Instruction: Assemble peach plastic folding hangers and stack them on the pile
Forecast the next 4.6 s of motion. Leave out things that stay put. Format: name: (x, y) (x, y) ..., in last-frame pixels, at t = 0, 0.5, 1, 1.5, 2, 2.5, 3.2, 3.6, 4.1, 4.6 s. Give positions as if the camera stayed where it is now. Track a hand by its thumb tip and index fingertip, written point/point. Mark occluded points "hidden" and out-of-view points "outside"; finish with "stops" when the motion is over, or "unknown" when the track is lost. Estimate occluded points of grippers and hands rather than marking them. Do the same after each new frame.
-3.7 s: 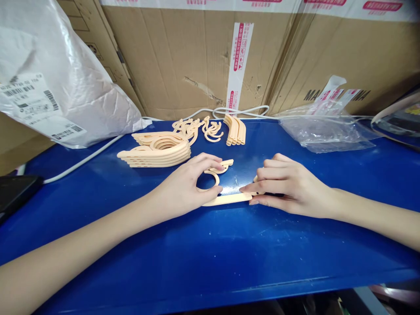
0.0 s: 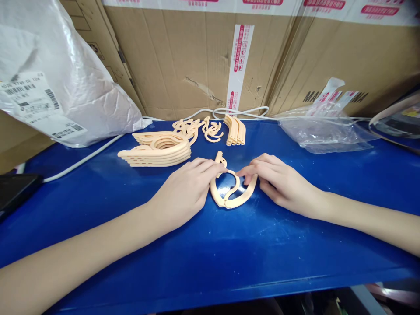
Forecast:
peach plastic folding hanger: (232, 185) (234, 184) (236, 184) (241, 199) (231, 176) (232, 174) (234, 175) (232, 179) (233, 181) (234, 183)
left hand: (208, 179)/(227, 173) (217, 180)/(231, 170) (216, 181)/(233, 168) (229, 214)/(237, 174) (230, 195)/(228, 156) (232, 199)/(230, 152) (234, 203)/(232, 154) (232, 200)/(231, 155) (233, 201)/(231, 160) (235, 204)/(232, 163)
right hand: (261, 179)/(238, 178) (254, 174)/(247, 168) (256, 176)/(241, 173) (258, 188)/(235, 188) (251, 174)/(261, 183) (254, 170)/(257, 180) (254, 172)/(261, 181) (252, 177)/(268, 185) (252, 180)/(270, 187) (253, 181)/(271, 188)

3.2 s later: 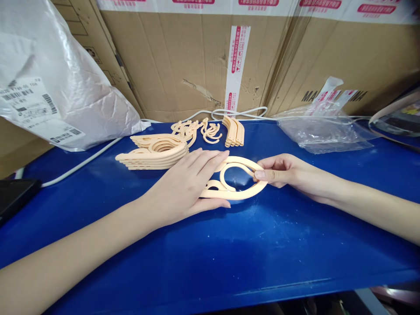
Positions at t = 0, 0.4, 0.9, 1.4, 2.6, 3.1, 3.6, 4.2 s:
peach plastic folding hanger: (230, 179) (229, 183) (230, 186) (230, 187) (154, 138) (156, 140) stops
left hand: (231, 207)/(228, 157) (229, 205)/(228, 159) (230, 206)/(228, 164) (232, 209)/(228, 167) (152, 149)/(148, 122) (150, 151)/(150, 124) stops
right hand: (251, 176)/(258, 185) (248, 182)/(265, 189) (248, 184)/(267, 190) (250, 185)/(268, 192) (250, 181)/(242, 174) (250, 182)/(238, 171) stops

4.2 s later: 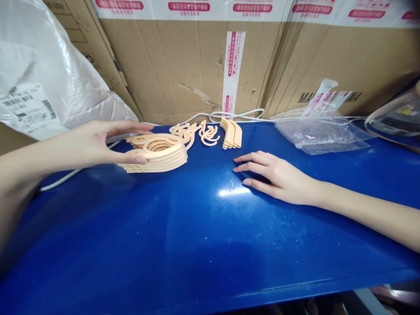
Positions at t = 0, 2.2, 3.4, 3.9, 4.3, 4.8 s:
left hand: (148, 158)/(150, 130) (120, 144)/(117, 143) (135, 136)/(132, 138) (132, 138)/(129, 138) (133, 136)/(132, 137) (129, 139)/(131, 137)

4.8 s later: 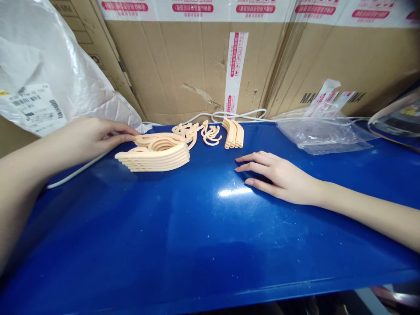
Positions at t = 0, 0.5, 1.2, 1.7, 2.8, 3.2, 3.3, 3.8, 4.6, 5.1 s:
pair of curved peach hanger arms: hidden hidden hidden hidden (235, 127) (243, 128) (242, 128) (249, 127) (233, 168) (232, 168)
left hand: (136, 138)/(136, 136) (133, 138)/(134, 137) (150, 127)/(156, 115) (227, 180)/(227, 162) (222, 178)/(224, 162) (223, 177)/(224, 161) (223, 177)/(224, 161) (222, 177)/(224, 155) (222, 171)/(220, 172) (221, 169)/(220, 167)
right hand: (247, 183)/(236, 174) (247, 182)/(236, 174) (247, 182)/(236, 173) (247, 181)/(236, 172) (228, 126)/(236, 120) (235, 127)/(238, 120) (235, 127)/(238, 120) (243, 127)/(240, 122) (236, 174)/(233, 166) (237, 174)/(233, 168)

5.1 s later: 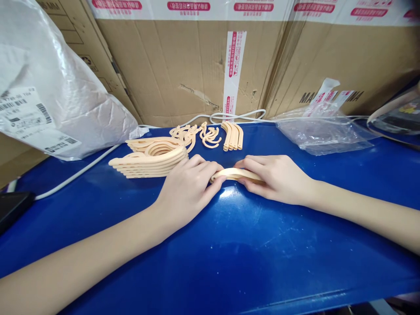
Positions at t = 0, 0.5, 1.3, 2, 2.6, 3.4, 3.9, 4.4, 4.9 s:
pair of curved peach hanger arms: (236, 174) (236, 174) (238, 174) (238, 174) (237, 179) (242, 196) (239, 196) (242, 197) (244, 200)
left hand: (225, 177)/(224, 174) (217, 172)/(228, 165) (226, 181)/(231, 169) (224, 181)/(230, 168) (221, 187)/(227, 181) (223, 206)/(225, 195) (227, 204)/(225, 199) stops
right hand: (242, 181)/(237, 174) (242, 180)/(237, 175) (243, 177)/(231, 167) (242, 179)/(232, 168) (242, 186)/(233, 178) (243, 210)/(242, 194) (239, 211)/(242, 194) (240, 185)/(246, 185) (215, 139)/(218, 139)

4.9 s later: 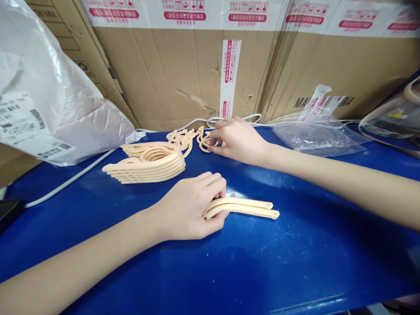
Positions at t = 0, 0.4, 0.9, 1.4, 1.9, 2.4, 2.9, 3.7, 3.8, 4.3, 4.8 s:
peach plastic hanger hook: (203, 144) (202, 143) (201, 153) (196, 166) (195, 169) (194, 172) stops
small peach hanger connector piece: hidden hidden hidden (177, 135) (177, 135) (174, 136) (162, 119) (239, 178) (240, 176) (243, 165) (242, 170)
left hand: (223, 209)/(221, 206) (232, 187)/(222, 179) (182, 121)/(167, 126) (185, 128)/(165, 135) (182, 134)/(170, 131) (179, 121)/(178, 117) (175, 111)/(167, 106) (252, 162)/(251, 153) (253, 162)/(251, 154) (232, 181)/(235, 175) (234, 188)/(234, 180)
right hand: (210, 146)/(213, 145) (205, 146)/(207, 147) (208, 167)/(210, 170) (204, 181)/(209, 184) (203, 182)/(207, 185) (200, 182)/(206, 184) (207, 173)/(214, 174) (249, 164)/(252, 167) (249, 162)/(255, 165) (252, 158)/(256, 160) (254, 165)/(254, 163)

